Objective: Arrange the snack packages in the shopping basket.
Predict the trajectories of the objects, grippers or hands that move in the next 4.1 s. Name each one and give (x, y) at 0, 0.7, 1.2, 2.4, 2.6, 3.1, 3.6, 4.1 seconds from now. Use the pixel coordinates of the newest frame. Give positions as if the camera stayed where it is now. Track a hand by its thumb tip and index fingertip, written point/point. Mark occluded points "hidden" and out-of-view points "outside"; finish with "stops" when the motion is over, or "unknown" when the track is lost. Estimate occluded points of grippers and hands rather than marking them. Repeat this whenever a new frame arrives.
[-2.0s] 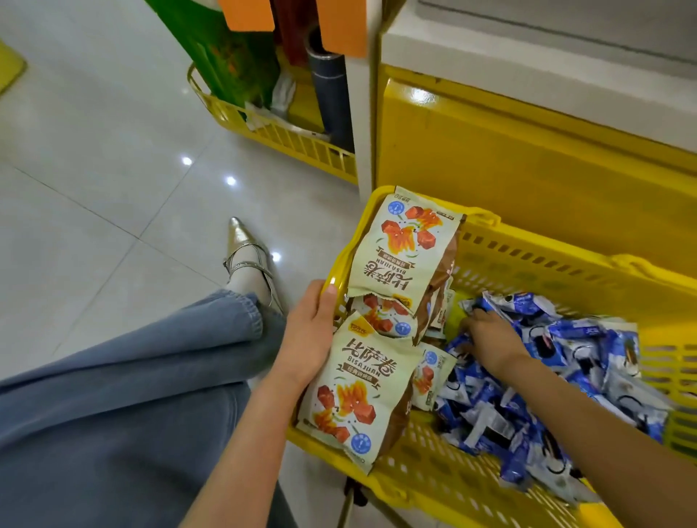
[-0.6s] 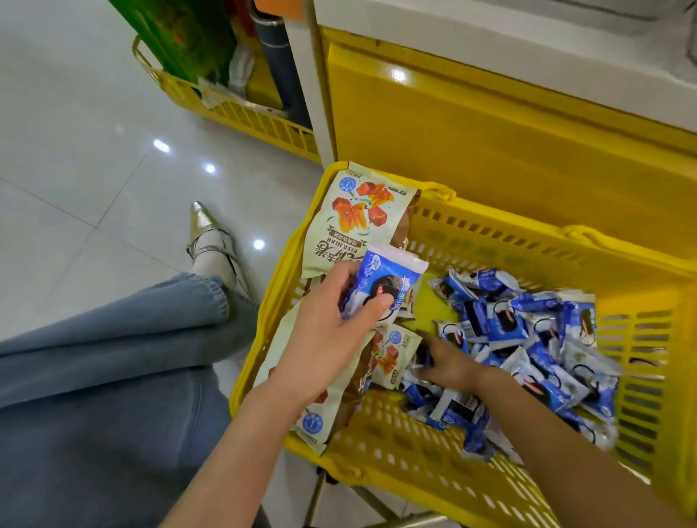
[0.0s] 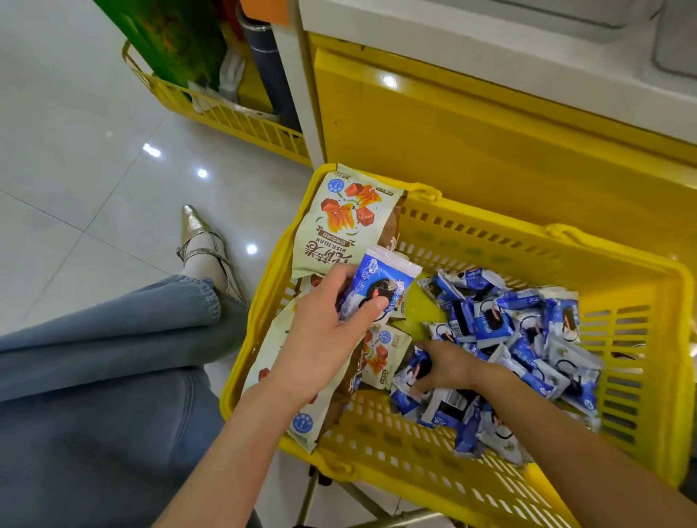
blue and white cookie packet: (378, 287) (481, 319) (479, 316) (491, 326) stops
blue and white cookie packet: (414, 372) (563, 292) (569, 300) (578, 304) stops
blue and white cookie packet: hidden hidden hidden hidden hidden hidden (431, 389) (414, 353)
left hand: (386, 296)/(379, 278) (480, 320)/(475, 303) (475, 305)/(473, 300) (272, 293)/(265, 276) (268, 288)/(277, 300) (269, 286)/(277, 294) (331, 318)/(341, 295) (445, 357)/(419, 325)
right hand: (405, 388)/(410, 341) (542, 299)/(581, 280) (572, 299)/(591, 278) (403, 369)/(403, 349) (396, 371)/(408, 353) (397, 395)/(410, 360) (441, 386)/(436, 378) (435, 397)/(423, 380)

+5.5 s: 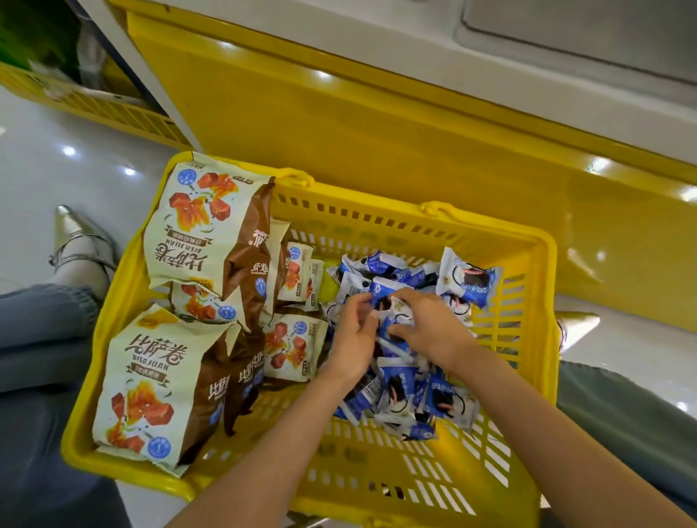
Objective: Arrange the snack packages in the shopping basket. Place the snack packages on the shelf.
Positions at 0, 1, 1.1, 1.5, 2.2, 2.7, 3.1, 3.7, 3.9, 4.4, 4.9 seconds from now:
cream and brown pizza roll bag: (209, 226) (209, 226) (209, 226) (209, 226) (209, 226) (214, 224) (140, 320) (145, 334) (169, 354) outside outside
cream and brown pizza roll bag: (161, 390) (161, 390) (161, 390) (161, 390) (161, 390) (161, 390) (161, 390) (161, 390) (161, 390) (161, 390) (177, 394)
left hand: (369, 310)/(371, 298) (367, 272)/(337, 257) (369, 269)/(356, 264) (370, 285)/(358, 273) (128, 292)/(145, 282) (117, 294)/(140, 301) outside/(72, 247) (93, 402)/(136, 314) (79, 454)/(139, 332) outside outside
right hand: (386, 323)/(390, 288) (422, 321)/(409, 276) (423, 323)/(411, 276) (409, 326)/(405, 295) (235, 246)/(279, 235) (223, 246)/(243, 240) (126, 253)/(126, 260) (193, 317)/(205, 300) (218, 303)/(221, 300) (160, 333)/(214, 267) (165, 390)/(224, 356)

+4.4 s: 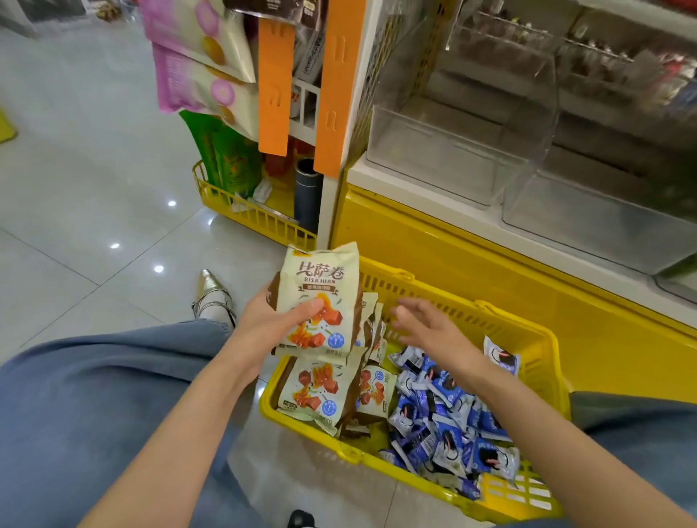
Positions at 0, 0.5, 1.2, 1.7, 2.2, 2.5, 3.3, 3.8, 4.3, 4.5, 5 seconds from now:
cream and brown pizza roll bag: (318, 303) (295, 302) (392, 251) (509, 176) (502, 138) (497, 150) (526, 145) (634, 150) outside (647, 156) (610, 169)
cream and brown pizza roll bag: (318, 390) (320, 388) (494, 296) outside (593, 142) (574, 125) (567, 137) stops
left hand: (323, 305)/(312, 284) (298, 296)/(278, 286) (401, 237)/(375, 225) (522, 160)/(491, 142) (517, 119)/(485, 111) (506, 136)/(481, 128) (536, 108)/(506, 113) (629, 98)/(645, 74) (621, 183)/(600, 190) (611, 184)/(586, 194) (598, 187)/(573, 204)
right hand: (390, 310)/(391, 297) (325, 376)/(344, 373) (507, 303)/(498, 312) outside (597, 142)/(612, 139) (574, 120)/(589, 127) (619, 98)/(623, 84) (681, 140)/(664, 122) outside (661, 141)/(686, 129) (608, 167)/(627, 129)

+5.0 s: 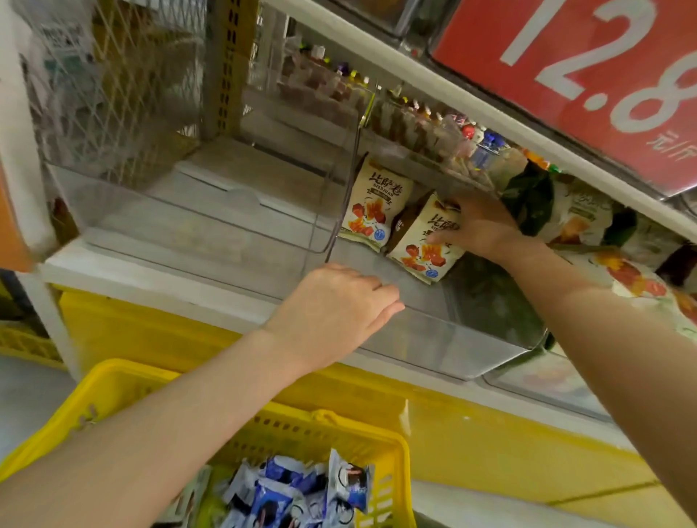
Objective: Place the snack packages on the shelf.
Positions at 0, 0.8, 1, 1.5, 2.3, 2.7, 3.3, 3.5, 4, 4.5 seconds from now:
cream and brown pizza roll bag: (428, 238) (435, 221) (433, 222) (448, 218) stops
cream and brown pizza roll bag: (92, 502) (92, 502) (92, 502) (92, 502) (92, 489) (109, 469) outside outside outside (197, 439)
cream and brown pizza roll bag: outside outside outside outside outside outside outside outside outside (389, 381)
left hand: (404, 296)/(383, 309) (401, 301)/(383, 315) (405, 301)/(387, 312) (314, 381)/(318, 350) outside outside outside outside outside (212, 425)/(155, 370)
right hand: (424, 238)/(437, 197) (460, 197)/(453, 174) (444, 204)/(450, 177) (391, 357)/(386, 320) (75, 509)/(131, 492) (98, 471)/(143, 456) outside/(115, 515) outside outside (394, 405)/(424, 376)

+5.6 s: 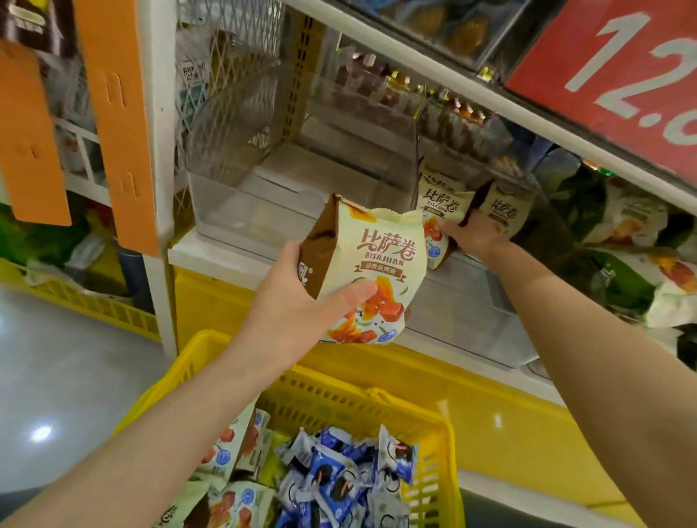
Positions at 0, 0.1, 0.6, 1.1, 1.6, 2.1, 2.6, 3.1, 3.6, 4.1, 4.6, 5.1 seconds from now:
cream and brown pizza roll bag: (365, 272) (366, 280) (406, 371) (573, 285) (495, 253) (486, 244) (484, 294) stops
cream and brown pizza roll bag: (225, 441) (225, 441) (225, 441) (225, 441) (225, 441) (225, 441) (225, 441) (225, 441) (213, 427) (214, 425) (161, 496) (57, 456)
cream and brown pizza roll bag: (183, 506) (183, 506) (183, 506) (183, 506) (183, 506) (183, 506) (183, 506) (183, 506) (183, 506) (183, 506) (183, 506) outside
left hand: (371, 280)/(333, 241) (375, 287)/(336, 248) (428, 386)/(404, 324) (522, 285)/(499, 232) (462, 288)/(440, 293) (458, 287)/(441, 293) (447, 310)/(452, 274) (149, 425)/(149, 402) (103, 473)/(104, 478) (101, 469)/(101, 473) (147, 494)/(151, 459) (36, 465)/(23, 444)
right hand: (437, 219)/(446, 217) (441, 213)/(452, 216) (437, 360)/(415, 301) (588, 308)/(608, 259) (495, 252)/(516, 217) (495, 224)/(500, 201) (479, 322)/(475, 289) (282, 473)/(283, 434) (222, 437)/(242, 429) (216, 417)/(236, 417) (187, 485)/(193, 468) (162, 517)/(184, 510)

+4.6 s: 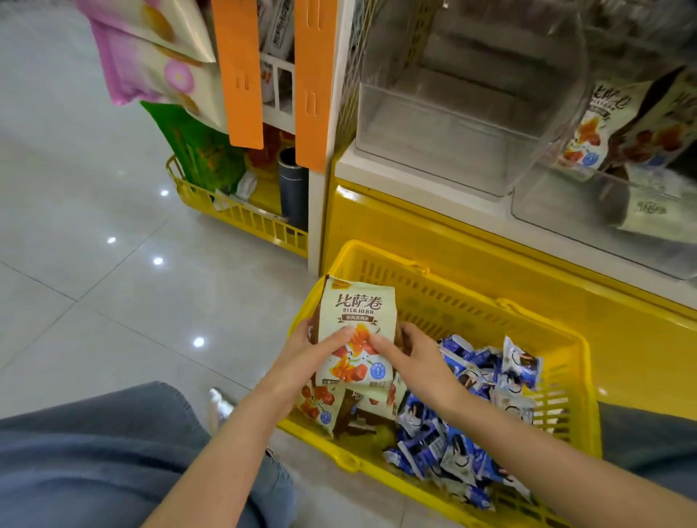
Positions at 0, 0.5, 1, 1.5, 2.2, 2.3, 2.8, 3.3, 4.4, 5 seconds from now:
cream and brown pizza roll bag: (657, 204) (657, 204) (657, 204) (657, 204) (657, 204) (657, 204) (657, 204) (651, 195) (671, 156) outside
cream and brown pizza roll bag: (356, 335) (287, 302) (301, 306) (410, 263) (548, 147) (550, 140) (591, 106) (622, 102) (616, 112) (675, 143)
cream and brown pizza roll bag: (321, 403) (326, 390) (330, 389) (486, 319) outside (659, 104) (653, 115) (681, 108) (681, 108) hidden
left hand: (355, 327)/(341, 316) (283, 300)/(263, 295) (296, 306)/(273, 297) (403, 261)/(374, 242) (538, 144)/(497, 125) (541, 136)/(499, 118) (584, 108)/(532, 92) (609, 107)/(551, 91) (605, 123)/(555, 105) (652, 133)/(592, 117)
right hand: (372, 333)/(372, 324) (335, 369)/(346, 370) (339, 376)/(350, 363) (488, 308)/(497, 294) (686, 96)/outside (638, 110)/(663, 92) (655, 109)/(679, 92) (630, 211)/(630, 166) (662, 139)/(674, 98) outside

